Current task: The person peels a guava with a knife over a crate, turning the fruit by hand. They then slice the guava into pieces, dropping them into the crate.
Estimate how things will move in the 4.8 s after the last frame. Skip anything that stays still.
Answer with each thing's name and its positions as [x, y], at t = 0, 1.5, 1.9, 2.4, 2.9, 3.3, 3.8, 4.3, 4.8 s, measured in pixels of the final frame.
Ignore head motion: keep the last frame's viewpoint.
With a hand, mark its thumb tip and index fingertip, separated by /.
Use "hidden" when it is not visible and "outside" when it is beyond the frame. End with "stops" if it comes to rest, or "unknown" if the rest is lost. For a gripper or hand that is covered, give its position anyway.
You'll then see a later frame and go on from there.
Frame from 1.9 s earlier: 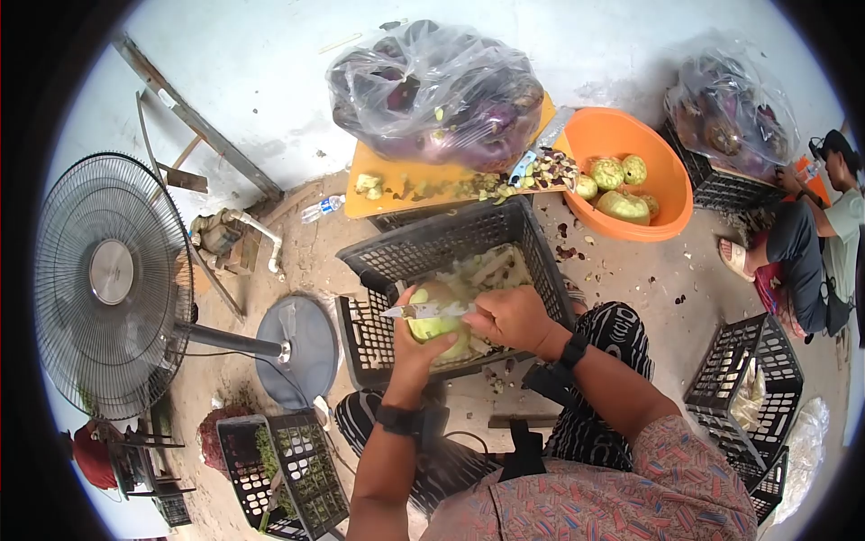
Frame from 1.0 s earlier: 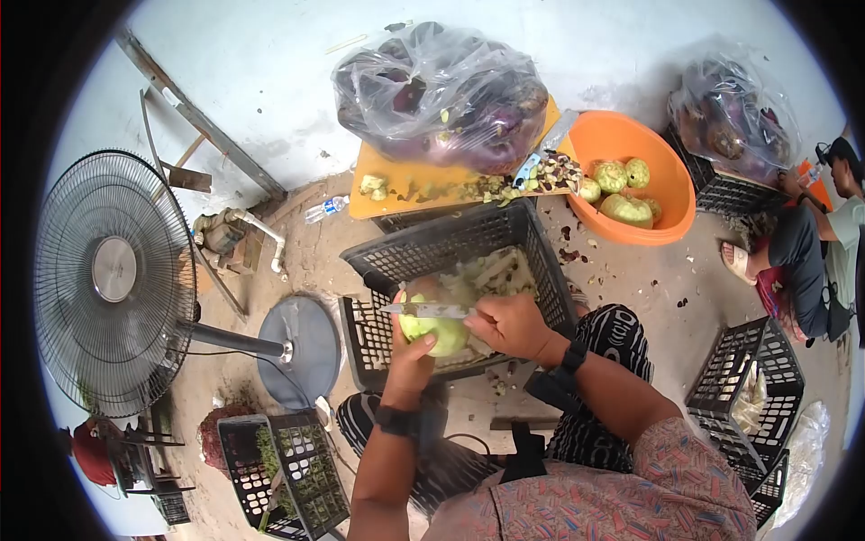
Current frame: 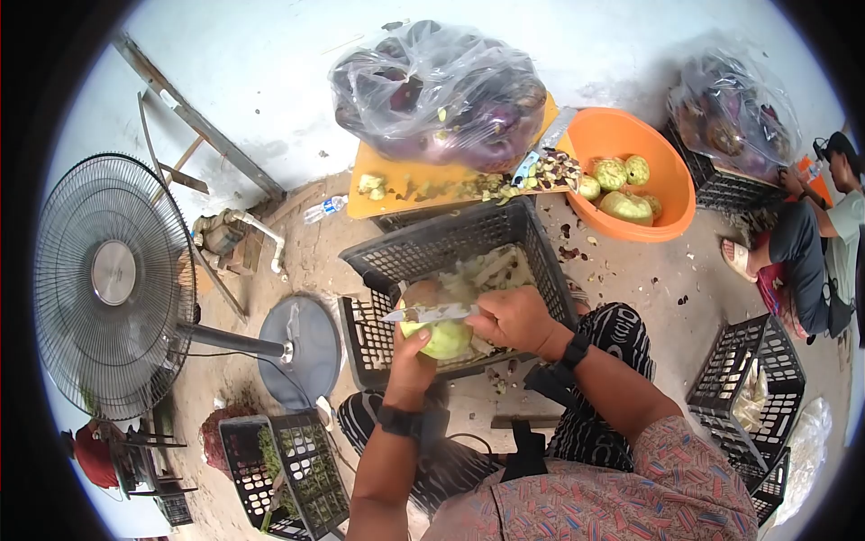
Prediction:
pale green partly peeled fruit: [435, 322] [440, 323] [441, 326] [450, 330] [450, 325] [452, 319] [455, 317] [453, 322] [457, 328]
small steel paring knife: [437, 312] [437, 323] [438, 326] [449, 316] [473, 318] [453, 320] [460, 307] [465, 311] [468, 281]
left hand: [425, 331]/[422, 293] [446, 334]/[426, 292] [446, 337]/[429, 292] [455, 337]/[442, 294] [466, 334]/[436, 288] [473, 327]/[430, 283] [477, 324]/[439, 283] [473, 334]/[435, 290] [473, 338]/[446, 292]
right hand: [468, 321]/[490, 317] [469, 329]/[490, 320] [469, 333]/[490, 325] [479, 328]/[500, 322] [500, 329]/[528, 326] [484, 334]/[511, 326] [486, 321]/[512, 314] [491, 322]/[516, 317] [498, 301]/[524, 303]

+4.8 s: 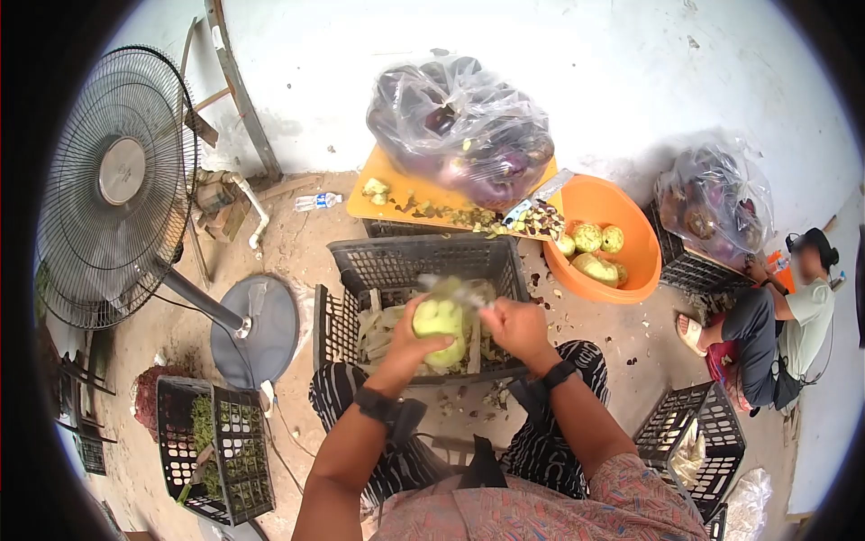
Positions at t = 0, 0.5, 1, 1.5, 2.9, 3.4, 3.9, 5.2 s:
small steel paring knife: [457, 291] [440, 328] [446, 319] [449, 322] [441, 326] [441, 323] [448, 308] [433, 318]
left hand: [453, 339]/[434, 296] [449, 340]/[433, 294] [452, 345]/[439, 296] [450, 349]/[440, 299] [451, 353]/[433, 305] [448, 354]/[428, 306] [446, 356]/[425, 305] [447, 332]/[427, 296]
right hand: [479, 313]/[500, 321] [466, 338]/[487, 339] [469, 335]/[492, 338] [472, 335]/[496, 336] [464, 340]/[488, 338] [464, 336]/[488, 336] [470, 330]/[492, 332] [461, 334]/[479, 337]

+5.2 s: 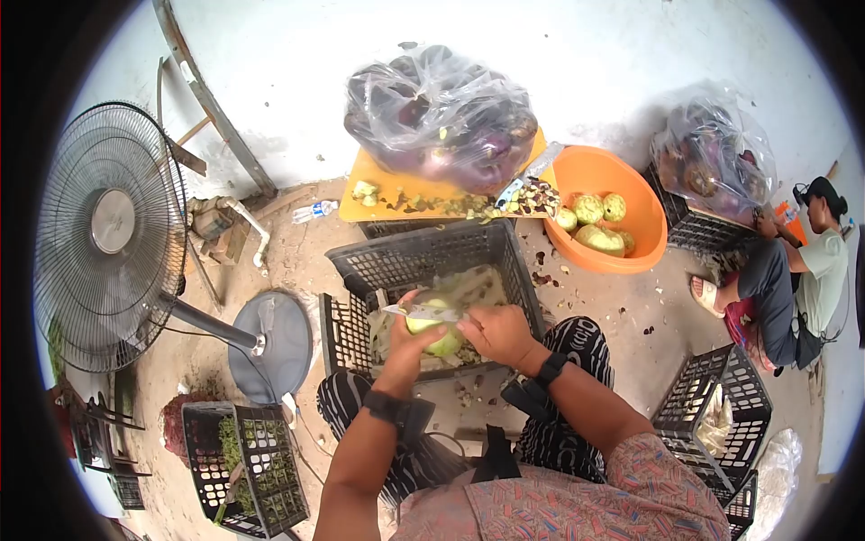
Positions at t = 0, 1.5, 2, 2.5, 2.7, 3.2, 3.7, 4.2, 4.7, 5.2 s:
pale green partly peeled fruit: [432, 325] [433, 324] [431, 323] [423, 321] [419, 321] [414, 317] [431, 314] [433, 314] [425, 321] [425, 317]
small steel paring knife: [428, 314] [432, 320] [432, 318] [441, 307] [440, 307] [451, 291] [428, 321] [432, 312] [445, 287] [428, 323]
left hand: [443, 326]/[422, 291] [454, 339]/[426, 294] [453, 342]/[422, 294] [444, 337]/[408, 292] [442, 338]/[404, 292] [426, 334]/[399, 289] [446, 331]/[419, 288] [451, 332]/[425, 288] [442, 340]/[414, 291] [446, 337]/[417, 291]
right hand: [457, 326]/[477, 327] [459, 331]/[481, 328] [460, 329]/[482, 329] [464, 319]/[485, 323] [463, 322]/[486, 325] [473, 307]/[489, 315] [456, 331]/[475, 330] [460, 326]/[479, 326] [470, 306]/[489, 312] [458, 332]/[479, 331]

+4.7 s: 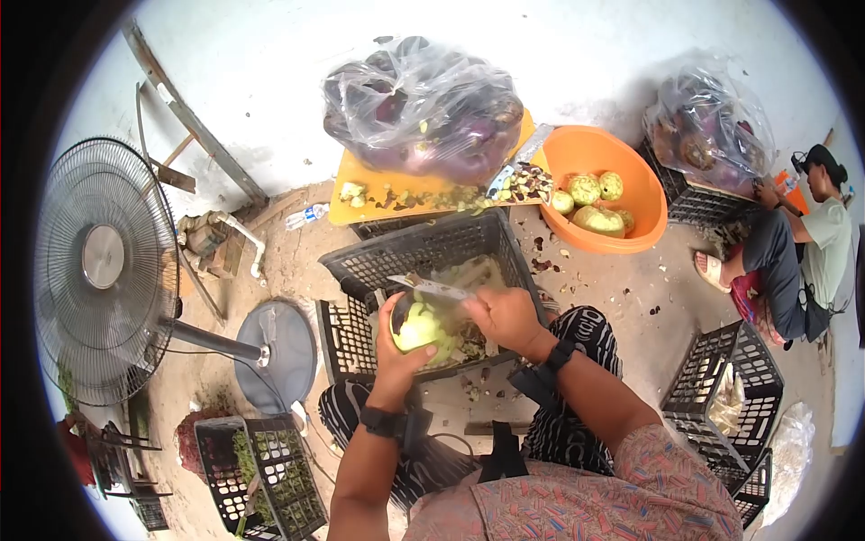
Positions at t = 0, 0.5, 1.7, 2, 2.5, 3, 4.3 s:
small steel paring knife: [437, 288] [421, 328] [425, 318] [423, 311] [421, 320] stops
left hand: [436, 344]/[405, 295] [441, 340]/[409, 293] [442, 345]/[408, 297] [446, 344]/[413, 298] [428, 333]/[413, 302] [425, 331]/[422, 304] [426, 341]/[426, 307]
right hand: [464, 306]/[485, 310] [452, 334]/[474, 331] [451, 331]/[474, 328] [452, 324]/[473, 324] [454, 328]/[474, 327] stops

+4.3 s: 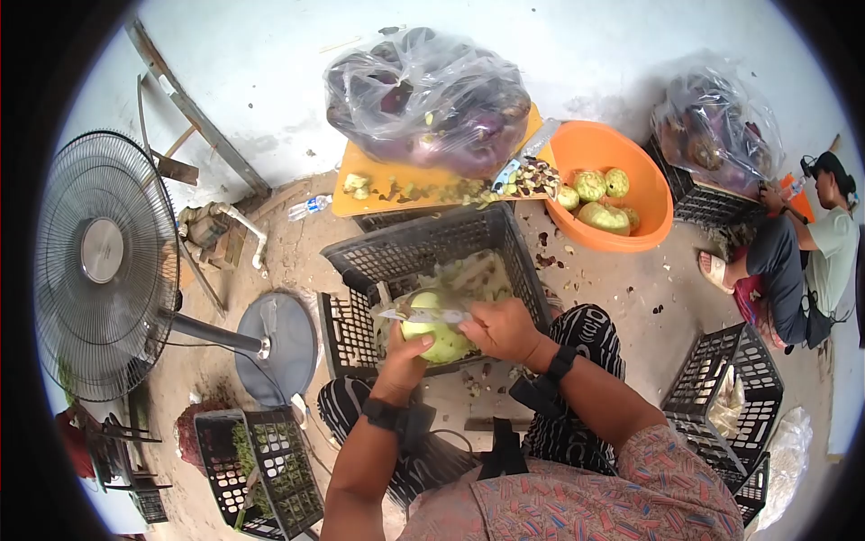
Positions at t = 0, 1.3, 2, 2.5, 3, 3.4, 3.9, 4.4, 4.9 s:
pale green partly peeled fruit: [434, 326] [395, 348] [269, 311] [382, 303] [400, 307] [421, 307] [427, 310] [440, 308] [447, 297]
small steel paring knife: [428, 315] [450, 277] [444, 274] [441, 275] [403, 324] [422, 323] [429, 322] [464, 283] [446, 315]
left hand: [430, 337]/[430, 302] [387, 352]/[384, 319] [256, 322]/[252, 252] [394, 313]/[371, 273] [428, 333]/[395, 291] [446, 334]/[411, 284] [455, 341]/[413, 290] [465, 334]/[426, 284] [473, 326]/[436, 277]
right hand: [459, 327]/[479, 327] [483, 294]/[499, 305] [478, 294]/[489, 302] [468, 292]/[490, 291] [438, 326]/[460, 316] [456, 327]/[478, 318] [464, 327]/[485, 317] [497, 298]/[520, 296] [481, 321]/[506, 314]

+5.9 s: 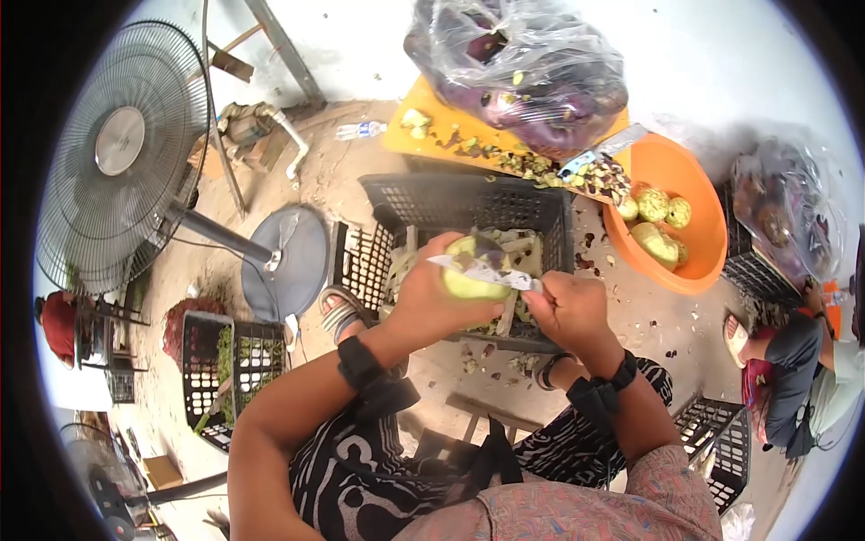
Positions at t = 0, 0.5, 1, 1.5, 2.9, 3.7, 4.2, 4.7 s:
pale green partly peeled fruit: [476, 273] [471, 280] [465, 289] [462, 280] [469, 281] [467, 286] [467, 288] [470, 293]
small steel paring knife: [489, 273] [478, 281] [519, 245] [479, 301] [479, 277] [471, 288] [482, 281] [497, 257]
left hand: [502, 311]/[471, 243] [487, 317]/[458, 249] [479, 325]/[455, 249] [473, 320]/[444, 248] [483, 321]/[456, 252] [483, 331]/[458, 251] [480, 335]/[456, 244] [482, 342]/[461, 249]
right hand: [520, 299]/[546, 301] [512, 303]/[540, 305] [542, 278]/[564, 290] [517, 320]/[544, 321] [515, 300]/[538, 303] [506, 312]/[533, 315] [515, 306]/[541, 311] [526, 286]/[544, 298]

